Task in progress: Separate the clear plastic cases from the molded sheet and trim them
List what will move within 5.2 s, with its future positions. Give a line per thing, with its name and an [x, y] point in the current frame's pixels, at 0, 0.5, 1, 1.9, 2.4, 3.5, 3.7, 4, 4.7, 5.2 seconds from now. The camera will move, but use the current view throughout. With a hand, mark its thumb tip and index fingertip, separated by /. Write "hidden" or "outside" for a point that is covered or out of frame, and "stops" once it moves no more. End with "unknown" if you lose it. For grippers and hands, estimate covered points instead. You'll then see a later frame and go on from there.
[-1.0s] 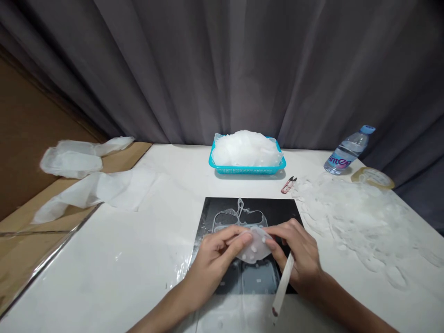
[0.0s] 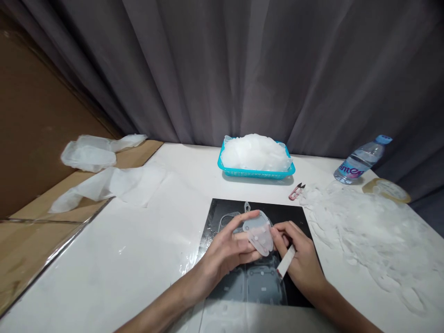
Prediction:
white-handled craft knife: [287, 261] [287, 268] [291, 272] [289, 265] [288, 273] [289, 293] [286, 297] [284, 298] [286, 312] [287, 266]
clear plastic case: [259, 235] [257, 232] [258, 230] [253, 235] [251, 234] [257, 245] [253, 247] [251, 259] [264, 251] [260, 234]
left hand: [251, 239]/[260, 213] [255, 238]/[260, 225] [252, 231]/[259, 227] [252, 239]/[255, 230] [261, 252]/[246, 247] [261, 243]/[254, 251] [257, 236]/[253, 253] [259, 241]/[259, 265] [259, 266]/[252, 258] [251, 241]/[259, 239]
right hand: [274, 231]/[273, 241] [274, 235]/[272, 246] [279, 233]/[275, 246] [272, 234]/[274, 236] [270, 238]/[272, 241] [270, 247]/[266, 248] [270, 249]/[263, 247] [269, 250]/[263, 250] [273, 265]/[268, 256] [277, 232]/[273, 233]

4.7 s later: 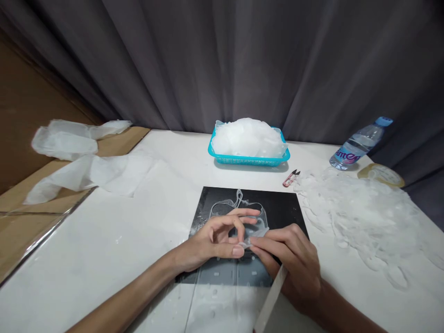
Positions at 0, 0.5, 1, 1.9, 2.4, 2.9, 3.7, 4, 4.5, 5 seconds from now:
white-handled craft knife: [271, 298] [275, 253] [271, 258] [261, 143] [257, 199] [253, 222] [253, 200] [255, 196] [309, 226] [291, 227]
molded sheet of clear plastic cases: [237, 261] [237, 261] [237, 261] [237, 261] [237, 261] [231, 260] [231, 244] [234, 240] [237, 246] [237, 250]
clear plastic case: [251, 239] [248, 222] [248, 223] hidden hidden hidden hidden hidden hidden hidden
clear plastic case: [253, 271] [253, 271] [253, 271] [253, 271] [253, 271] [248, 239] [245, 221] [247, 218] stops
clear plastic case: [219, 272] [219, 272] [219, 272] [219, 272] [219, 272] [218, 242] [216, 224] [220, 218] [227, 222] [222, 221]
left hand: [244, 254]/[238, 246] [239, 229]/[246, 227] [238, 228]/[245, 227] [232, 231]/[227, 236] [229, 220]/[228, 218] [232, 226]/[228, 200] [226, 213]/[219, 192] [233, 222]/[233, 203] [248, 242]/[246, 196] [251, 240]/[251, 206]
right hand: [260, 252]/[254, 244] [267, 220]/[262, 221] [263, 224]/[257, 216] [262, 126]/[263, 134] [255, 179]/[257, 179] [251, 202]/[253, 207] [262, 185]/[256, 185] [266, 183]/[260, 182] [306, 210]/[272, 211] [262, 231]/[262, 231]

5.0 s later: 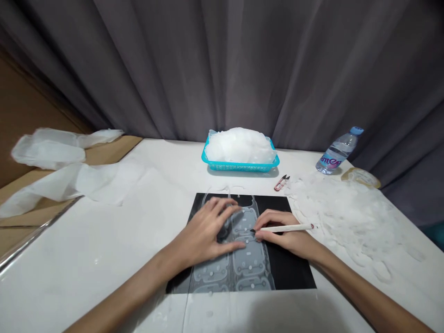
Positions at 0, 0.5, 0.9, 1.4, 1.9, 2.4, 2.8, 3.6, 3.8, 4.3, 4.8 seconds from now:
white-handled craft knife: [283, 228] [282, 239] [281, 241] [278, 253] [303, 168] [295, 236] [311, 234] [245, 247] [243, 254] [246, 265] [287, 188]
clear plastic case: [244, 221] [244, 221] [244, 221] [245, 222] [271, 158] [257, 202] [253, 220] stops
clear plastic case: [216, 226] [212, 226] [212, 226] [212, 226] [212, 226] [212, 226] [212, 226] [212, 226] [212, 226] [212, 226] [246, 188]
left hand: [245, 244]/[245, 210] [248, 249]/[250, 231] [247, 250]/[249, 231] [249, 249]/[248, 219] [250, 251]/[238, 200] [237, 246]/[233, 210] [224, 250]/[224, 219] [217, 256]/[219, 222] [219, 257]/[219, 220] [220, 256]/[215, 208] [216, 252]/[212, 204]
right hand: [256, 234]/[255, 234] [253, 243]/[254, 241] [253, 242]/[254, 243] [252, 242]/[246, 235] [287, 160]/[280, 163] [271, 215]/[259, 205] [274, 231]/[268, 225] [219, 249]/[218, 248] [220, 248]/[221, 251] [219, 249]/[211, 242] [260, 178]/[260, 185]

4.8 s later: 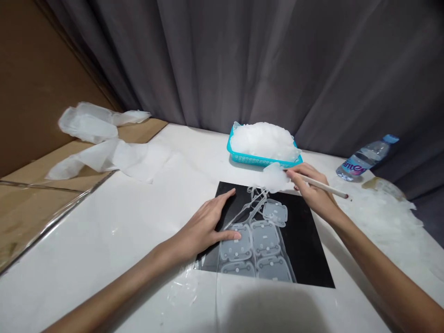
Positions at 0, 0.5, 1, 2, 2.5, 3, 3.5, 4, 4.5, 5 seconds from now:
white-handled craft knife: [318, 183] [306, 193] [282, 219] [284, 222] [285, 223] [287, 222] [286, 227] [304, 219] [306, 203] [312, 202]
clear plastic case: [275, 213] [275, 213] [275, 213] [275, 213] [275, 213] [275, 213] [275, 213] [275, 213] [275, 213] [280, 203]
clear plastic case: [275, 179] [260, 195] [246, 187] [246, 190] [249, 194] [248, 195] [206, 163] [256, 198] [257, 195] [261, 214]
left hand: [241, 235]/[236, 190] [258, 205]/[253, 197] [251, 195]/[250, 194] [251, 198]/[243, 195] [252, 201]/[245, 200] [252, 202]/[244, 201] [226, 172]/[216, 177] [257, 204]/[249, 199] [254, 203]/[245, 200] [257, 217]/[245, 223]
right hand: [290, 171]/[287, 178] [274, 190]/[262, 184] [254, 207]/[252, 201] [246, 211]/[254, 213] [250, 212]/[256, 215] [250, 212]/[254, 216] [251, 212]/[257, 219] [265, 198]/[266, 205] [278, 191]/[282, 197] [285, 199]/[291, 201]

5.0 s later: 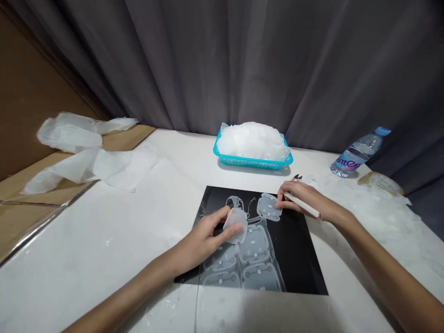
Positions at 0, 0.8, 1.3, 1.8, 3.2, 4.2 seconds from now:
white-handled craft knife: [302, 204] [309, 206] [289, 208] [291, 208] [301, 239] [273, 251]
clear plastic case: [269, 207] [271, 205] [271, 205] [270, 206] [263, 222] [233, 224]
clear plastic case: [235, 226] hidden hidden hidden [240, 233] [236, 215]
left hand: [241, 225]/[230, 232] [250, 249]/[249, 221] [244, 247]/[245, 218] [244, 246]/[246, 217] [245, 226]/[238, 234] [230, 202]/[237, 207]
right hand: [274, 203]/[282, 204] [288, 183]/[289, 189] [271, 206]/[270, 192] [269, 204]/[273, 199] [257, 211]/[255, 208] [246, 226]/[245, 225]

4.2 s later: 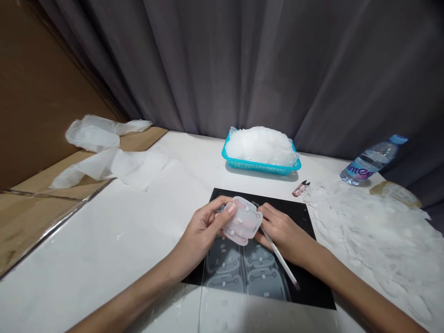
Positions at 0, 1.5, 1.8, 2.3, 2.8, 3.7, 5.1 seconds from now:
white-handled craft knife: [280, 257] [268, 274] [271, 279] [303, 253] [274, 259] [283, 249] [297, 239]
clear plastic case: [240, 227] [244, 217] [243, 218] [247, 222] [247, 225] [248, 218] [251, 224]
clear plastic case: [243, 218] [238, 219] [240, 218] [244, 219] [245, 221] [246, 221] [249, 227]
left hand: [238, 206]/[245, 210] [220, 194]/[246, 202] [245, 221]/[247, 207] [241, 211]/[248, 204] [237, 207]/[251, 208] [253, 228]/[248, 209] [259, 244]/[249, 213]
right hand: [252, 230]/[251, 229] [253, 239]/[241, 237] [247, 244]/[243, 237] [266, 210]/[265, 212] [272, 225]/[259, 219] [265, 208]/[263, 207] [256, 217]/[256, 210]

